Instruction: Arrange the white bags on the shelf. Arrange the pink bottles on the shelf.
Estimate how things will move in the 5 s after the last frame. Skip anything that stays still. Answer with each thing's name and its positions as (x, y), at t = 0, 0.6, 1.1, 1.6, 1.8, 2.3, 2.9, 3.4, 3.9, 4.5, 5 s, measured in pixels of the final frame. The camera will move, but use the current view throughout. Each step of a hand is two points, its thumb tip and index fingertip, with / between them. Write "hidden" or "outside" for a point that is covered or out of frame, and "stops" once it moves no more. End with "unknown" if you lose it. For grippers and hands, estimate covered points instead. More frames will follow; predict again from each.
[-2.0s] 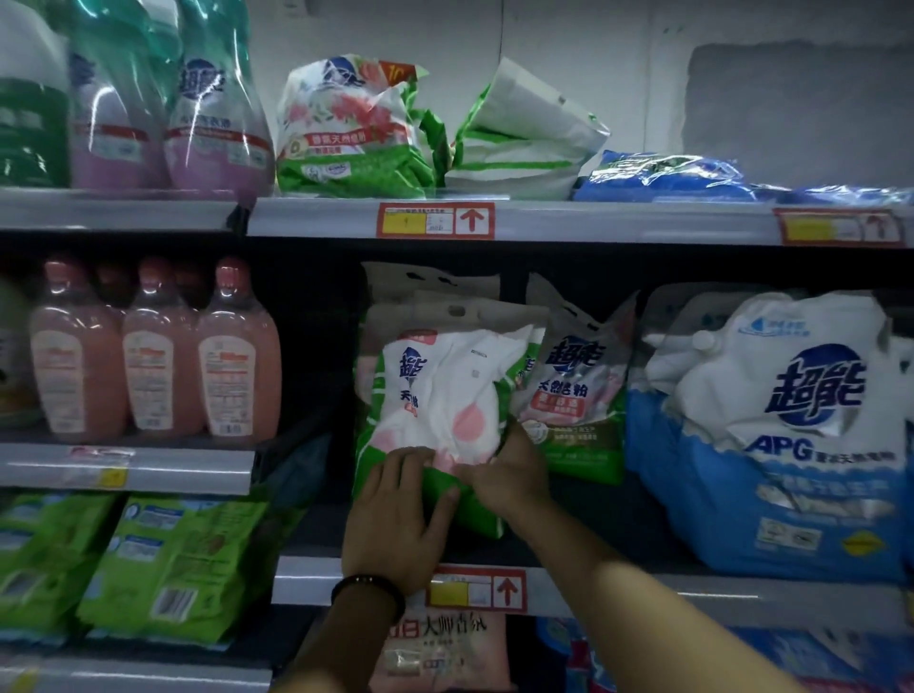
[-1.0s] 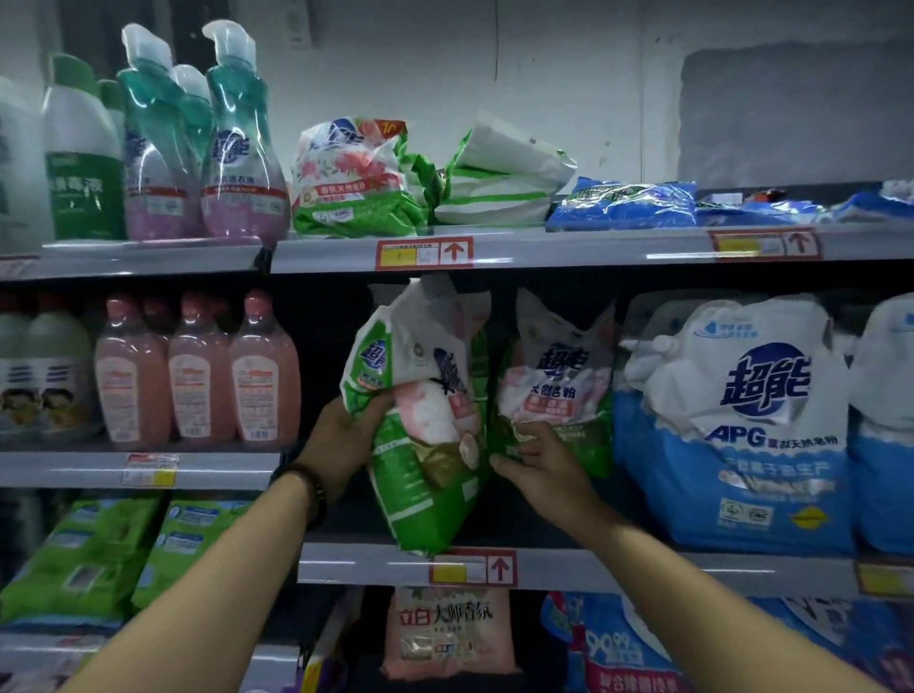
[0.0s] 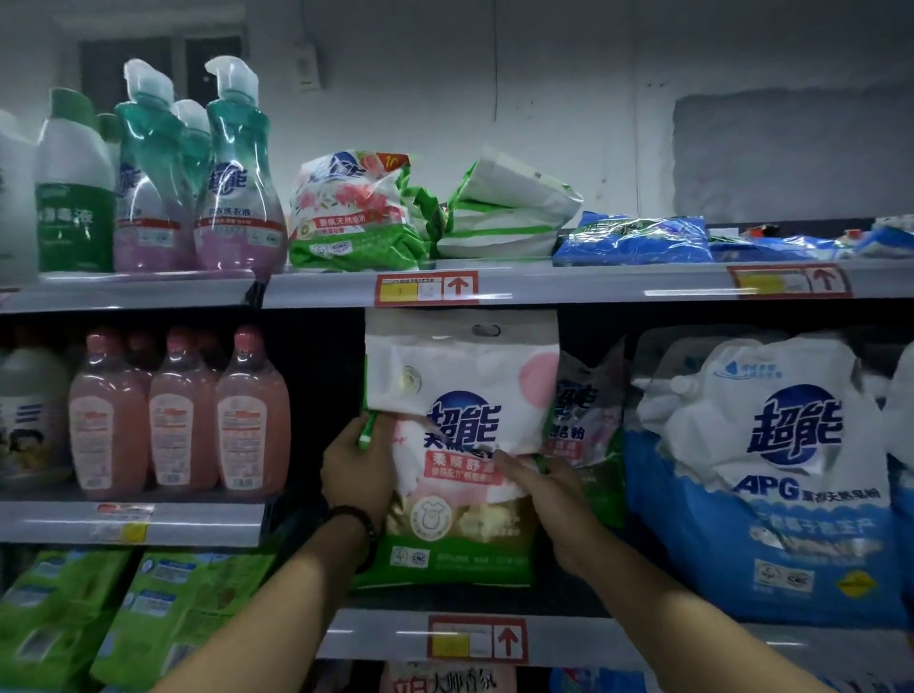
white and green soap powder bag: (457, 454) (442, 441) stops
left hand: (387, 411)/(396, 430) (371, 424)/(384, 441) (451, 522)/(380, 444) (426, 520)/(386, 458) (386, 536)/(383, 491) (221, 535)/(126, 475) (251, 511)/(120, 428) (244, 513)/(121, 438) (218, 519)/(133, 449) (174, 393)/(213, 336) (198, 382)/(182, 357)
right hand: (488, 466)/(508, 459) (487, 406)/(496, 426) (462, 530)/(494, 490) (468, 528)/(509, 480) (485, 516)/(511, 486) (289, 490)/(324, 467) (248, 463)/(278, 430) (210, 449)/(276, 428) (196, 437)/(285, 434) (199, 433)/(292, 437) (209, 445)/(293, 440)

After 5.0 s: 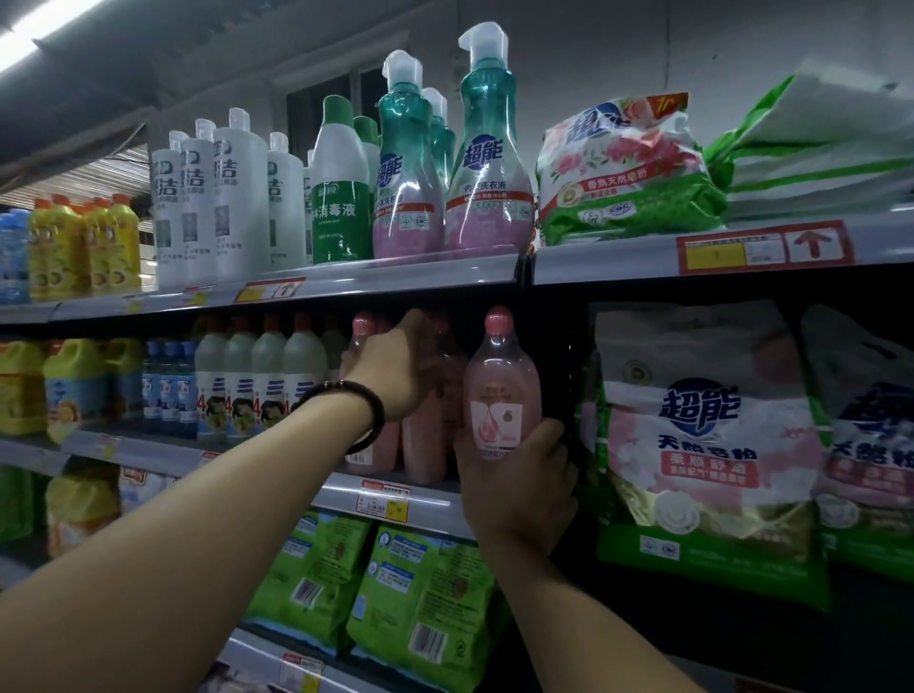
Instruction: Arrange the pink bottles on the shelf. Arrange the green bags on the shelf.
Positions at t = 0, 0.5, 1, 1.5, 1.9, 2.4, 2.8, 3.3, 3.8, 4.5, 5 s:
pink bottle: (368, 414) (368, 414) (365, 414) (364, 394) (354, 398) (364, 398) (359, 398) (366, 395) stops
green and blue detergent bag: (426, 603) (426, 603) (426, 603) (426, 603) (426, 603) (426, 603) (426, 603) (426, 603) (426, 603) (429, 597) outside
left hand: (448, 367)/(433, 341) (428, 374)/(459, 341) (389, 370)/(457, 336) (373, 418)/(392, 346) (387, 398)/(364, 358) (355, 413)/(350, 375) (339, 386)/(349, 384) (333, 391)/(338, 378) (350, 504)/(342, 484) outside/(416, 661) outside/(343, 663)
right hand: (459, 433)/(537, 436) (458, 431)/(535, 435) (458, 429)/(533, 435) (460, 430)/(535, 434) (461, 431)/(536, 436) (460, 430)/(533, 434) (461, 430)/(537, 432) (460, 428)/(534, 436) (475, 489)/(535, 475) (443, 617)/(462, 641) (381, 647)/(387, 663)

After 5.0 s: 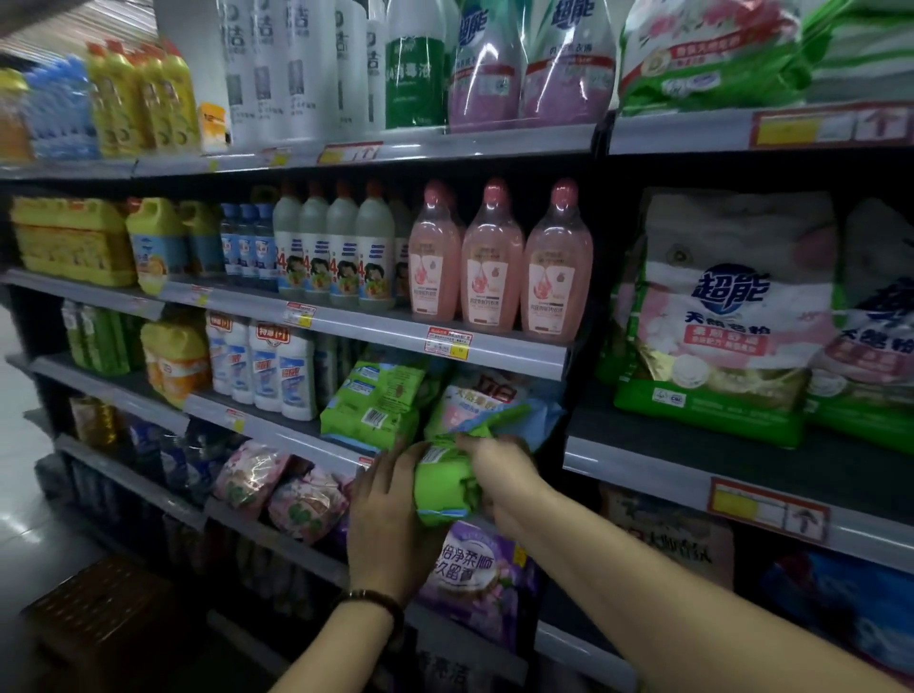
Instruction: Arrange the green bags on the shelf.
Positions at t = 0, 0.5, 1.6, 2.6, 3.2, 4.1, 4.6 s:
green and blue detergent bag: (460, 464) (414, 518) (462, 470) (475, 428) (479, 425) (493, 426) (493, 426)
green and blue detergent bag: (374, 403) (374, 403) (374, 403) (374, 403) (384, 392) (370, 419) (353, 542)
left hand: (454, 515)/(425, 444) (406, 554)/(352, 555) (423, 492)/(397, 486) (468, 492)/(475, 446) (429, 419)/(390, 388) (308, 442)/(318, 442) (252, 549)/(280, 549)
right hand: (451, 438)/(455, 450) (463, 551)/(476, 565) (478, 476)/(479, 461) (466, 464)/(473, 426) (454, 496)/(459, 421) (434, 494)/(451, 429) (408, 564)/(382, 563)

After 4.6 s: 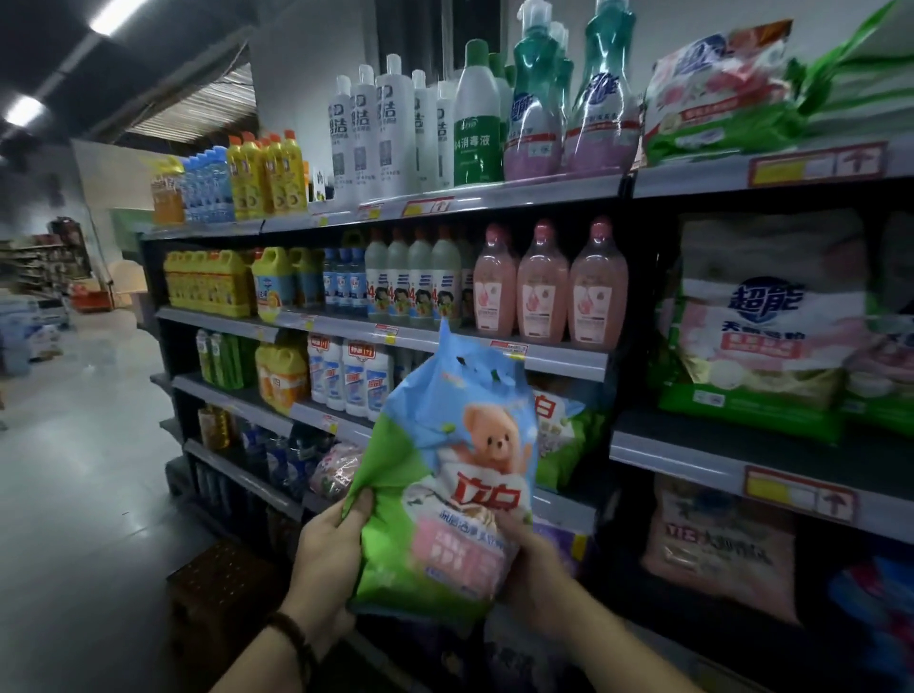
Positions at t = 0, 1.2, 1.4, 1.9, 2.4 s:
green and blue detergent bag: (446, 479) (445, 438) (439, 419) (442, 401) (444, 400)
left hand: (371, 495)/(388, 498) (426, 462)/(413, 435) (444, 460)/(429, 422) (452, 441)/(449, 401) (475, 435)/(468, 403)
right hand: (480, 516)/(459, 521) (462, 438)/(465, 430) (463, 412)/(468, 407) (457, 397)/(481, 390) (504, 478)/(500, 427)

